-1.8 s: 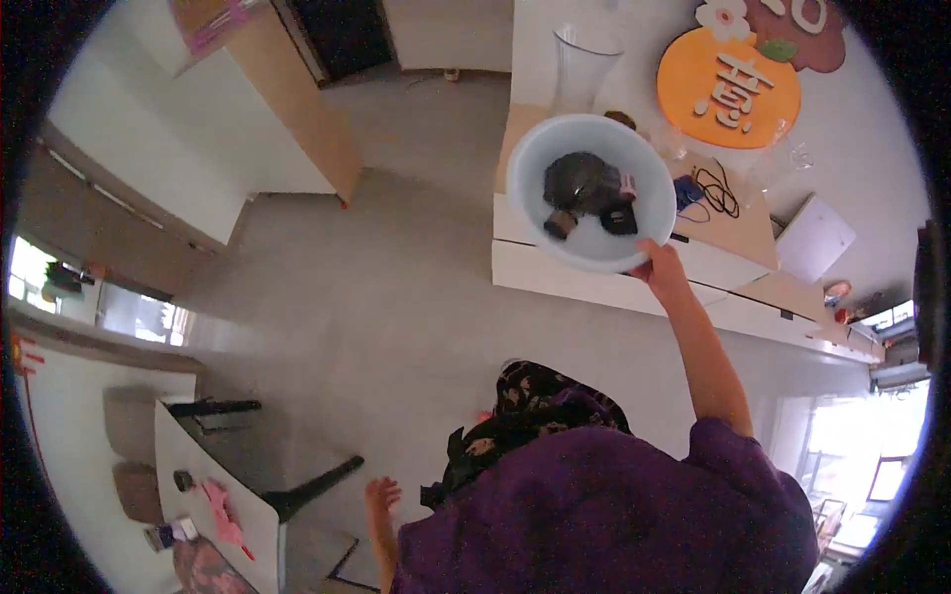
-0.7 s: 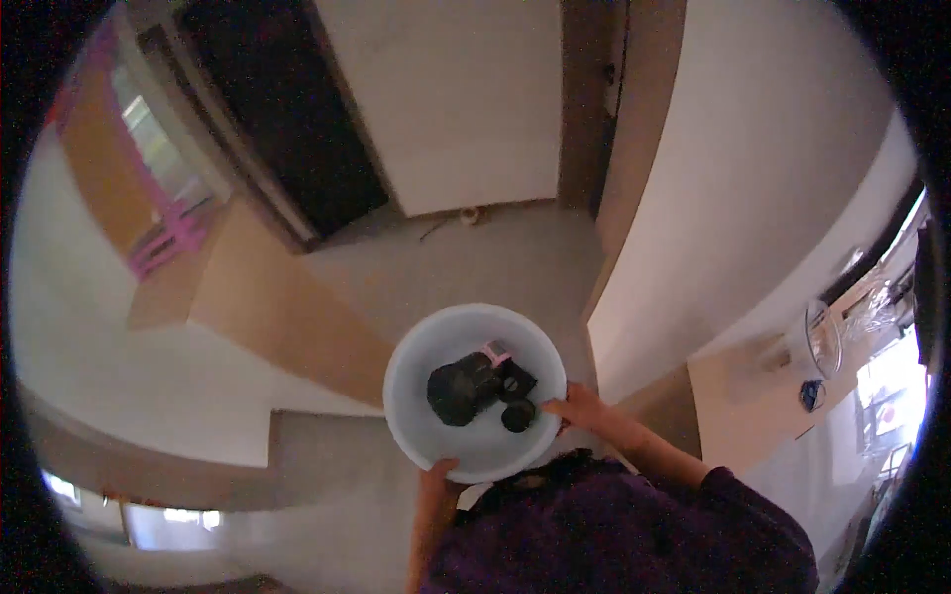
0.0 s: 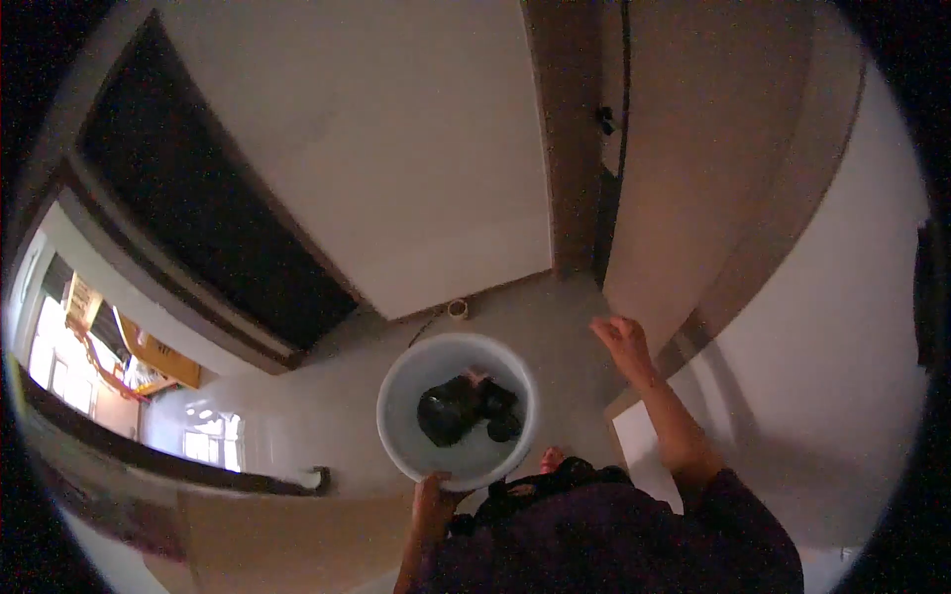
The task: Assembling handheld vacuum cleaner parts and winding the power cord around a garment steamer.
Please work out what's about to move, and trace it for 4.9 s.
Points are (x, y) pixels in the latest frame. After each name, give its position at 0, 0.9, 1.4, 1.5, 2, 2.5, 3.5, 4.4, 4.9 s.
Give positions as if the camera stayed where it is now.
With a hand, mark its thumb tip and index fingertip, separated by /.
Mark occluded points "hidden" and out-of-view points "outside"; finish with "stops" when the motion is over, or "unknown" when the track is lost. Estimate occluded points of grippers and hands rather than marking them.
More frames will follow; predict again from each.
pale blue plastic basin with vacuum parts: (458, 411) (550, 403) (530, 417) (538, 425) (550, 386) (555, 373) (529, 290) (654, 320) (707, 371)
brown door with black handle: (684, 163) (693, 310) (695, 308) (704, 308) (757, 290) (767, 354) (713, 436) (609, 532) (575, 469)
left hand: (460, 486)/(446, 473) (517, 450)/(518, 441) (507, 456)/(503, 446) (510, 465)/(506, 454) (506, 455)/(507, 436) (486, 400)/(491, 395) (475, 295)/(484, 304) (615, 299)/(617, 310) (677, 339)/(673, 349)
right hand: (599, 321)/(599, 321) (526, 278)/(527, 264) (529, 280)/(527, 262) (545, 279)/(543, 259) (620, 253)/(627, 246) (641, 240)/(656, 263) (613, 323)/(612, 345) (600, 439)/(587, 455) (531, 462)/(535, 483)

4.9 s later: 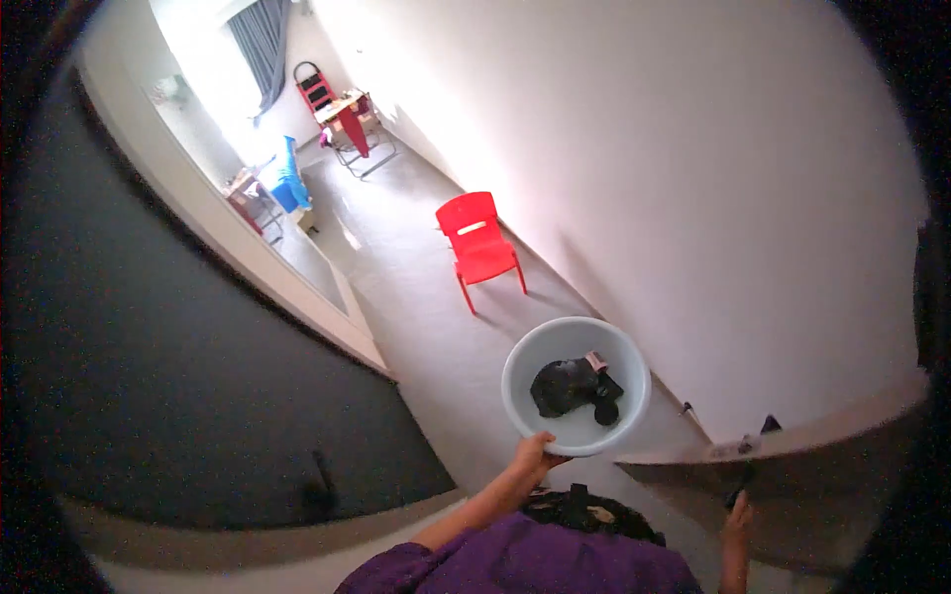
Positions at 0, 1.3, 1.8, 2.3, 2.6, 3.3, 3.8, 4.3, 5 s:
pale blue plastic basin with vacuum parts: (575, 386) (505, 362) (563, 406) (580, 437) (556, 431) (443, 342) (381, 311) (367, 281) (344, 222)
brown door with black handle: (780, 497) outside hidden hidden hidden hidden hidden hidden hidden
left hand: (552, 438)/(550, 432) (465, 399)/(474, 398) (520, 450)/(526, 449) (539, 487)/(544, 480) (518, 481)/(523, 473) (427, 386)/(435, 390) (380, 344)/(385, 347) (372, 308)/(377, 311) (341, 241)/(346, 246)
right hand: (724, 517)/(738, 503) outside outside outside outside (556, 377)/(553, 386) (377, 230)/(393, 225) (330, 142)/(334, 144) (290, 120)/(288, 114)

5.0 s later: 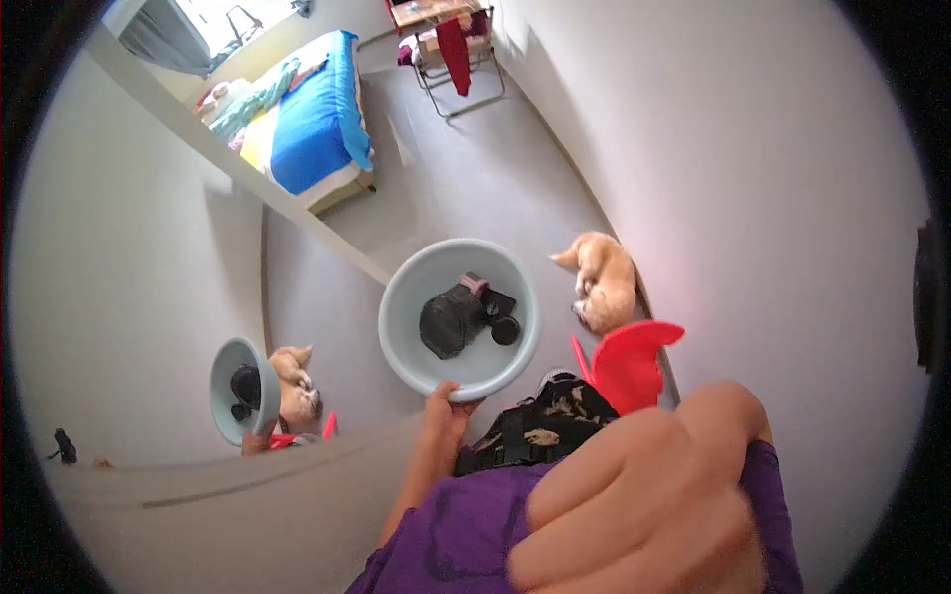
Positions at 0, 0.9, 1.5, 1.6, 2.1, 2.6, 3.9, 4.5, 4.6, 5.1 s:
pale blue plastic basin with vacuum parts: (459, 319) (440, 151) (345, 143) (324, 157) (267, 185) (217, 231) (153, 300) (164, 321) stops
left hand: (453, 383)/(455, 374) (430, 189)/(437, 198) (351, 167)/(355, 176) (335, 175)/(340, 182) (283, 186)/(287, 198) (231, 231)/(235, 236) (158, 292)/(165, 298) (163, 303)/(171, 311) (163, 299)/(171, 306) (156, 295)/(163, 297)
right hand: outside (510, 112)/(507, 111) (398, 107)/(399, 109) (374, 108)/(374, 110) (296, 124)/(296, 128) (239, 167)/(242, 171) (140, 258)/(142, 261) (128, 323)/(130, 325) (130, 333)/(132, 334) (135, 354)/(138, 354)

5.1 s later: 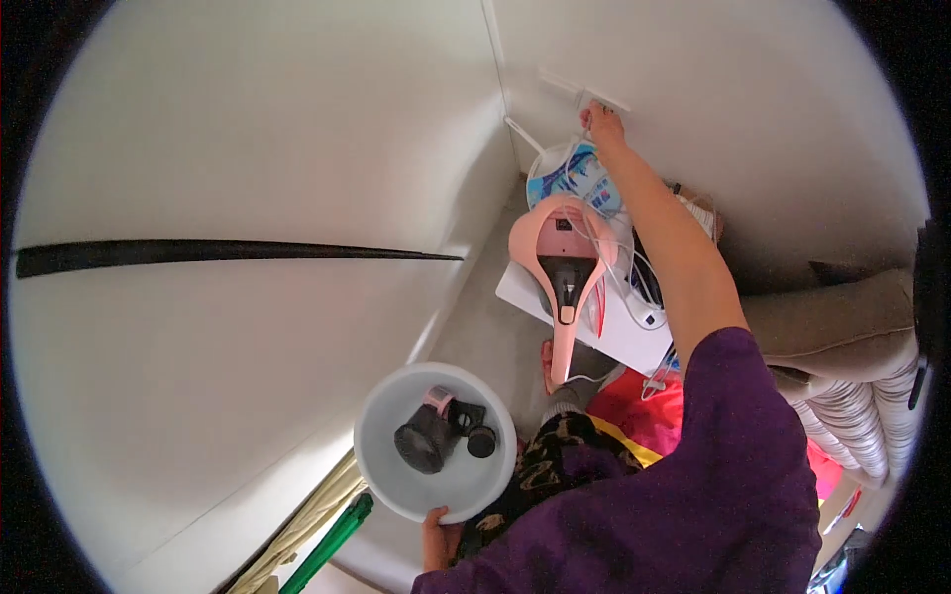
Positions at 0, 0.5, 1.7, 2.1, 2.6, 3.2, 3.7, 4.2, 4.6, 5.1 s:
pale blue plastic basin with vacuum parts: (435, 443) (440, 427) (443, 423) (444, 437) (444, 445) (424, 467) (407, 509) (405, 547) (406, 580) (385, 552)
pink handheld vacuum cleaner: (563, 257) (563, 257) (574, 247) (574, 247) (615, 265) (838, 552) hidden (346, 575) (303, 536) outside
gray power plug with cord: (588, 113) (595, 116) (590, 316) (596, 310) (675, 390) outside hidden hidden outside hidden
left hand: (444, 506)/(444, 494) (445, 492)/(447, 485) (442, 493)/(442, 481) (449, 504)/(449, 493) (447, 512)/(449, 499) (427, 521)/(431, 502) (424, 552)/(427, 534) (437, 581)/(441, 565) outside/(442, 586) (411, 571)/(417, 563)
right hand: (592, 103)/(588, 114) (603, 106)/(593, 110) (559, 315)/(590, 306) (571, 304)/(601, 291) (635, 373)/(673, 341) outside unknown

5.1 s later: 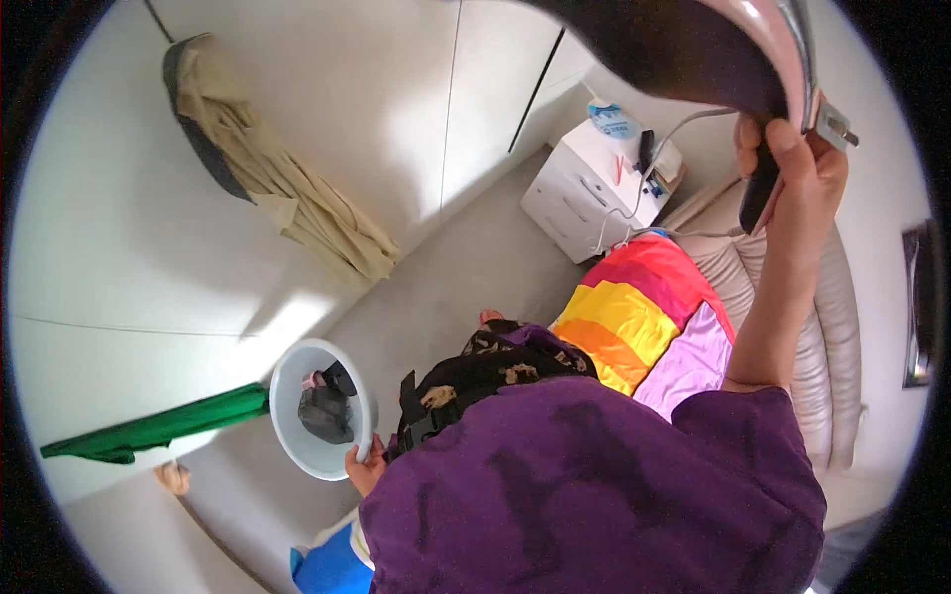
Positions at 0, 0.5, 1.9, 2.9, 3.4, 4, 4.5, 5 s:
pale blue plastic basin with vacuum parts: (321, 410) (298, 422) (296, 570) outside outside outside outside outside
pink handheld vacuum cleaner: (713, 59) hidden (94, 455) (142, 582) outside outside outside outside
gray power plug with cord: (832, 126) hidden (91, 387) (109, 544) (136, 587) outside outside outside
left hand: (350, 448)/(358, 442) (327, 460)/(334, 450) (346, 560)/(343, 551) outside outside outside outside outside

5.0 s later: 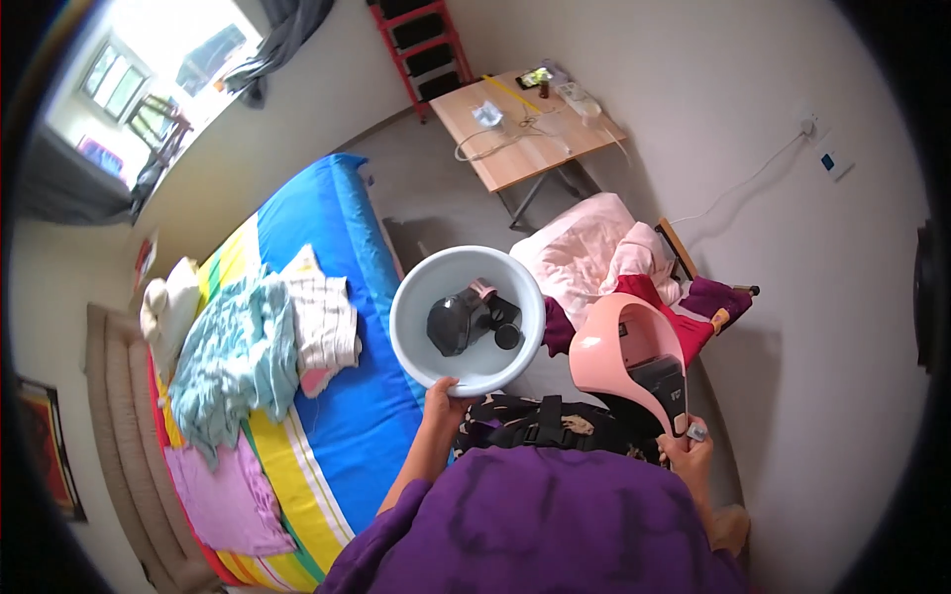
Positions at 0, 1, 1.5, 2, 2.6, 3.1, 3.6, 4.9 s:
pale blue plastic basin with vacuum parts: (467, 321) (483, 184) (507, 170) (500, 160) (496, 149) stops
pink handheld vacuum cleaner: (633, 361) (575, 286) (575, 281) (505, 237) (465, 214) (442, 206) (434, 200) (372, 195)
gray power plug with cord: (697, 431) (605, 355) (561, 339) (461, 274) (411, 235) (382, 219) (382, 221) (347, 208)
light blue face mask: (487, 114) (487, 114) (487, 114) (487, 114) (487, 114) (487, 114) (469, 94) (389, 98)
left hand: (455, 379)/(456, 367) (448, 225)/(452, 228) (471, 204)/(477, 212) (464, 181)/(468, 189) (466, 173)/(457, 192) (474, 126)/(478, 135) (459, 99)/(463, 104) (357, 204)/(359, 215)
right hand: (660, 436)/(675, 415) (572, 342)/(590, 346) (539, 318)/(553, 329) (451, 252)/(469, 272) (409, 218)/(423, 236) (386, 208)/(396, 221) (382, 206)/(395, 222) (342, 204)/(348, 214)

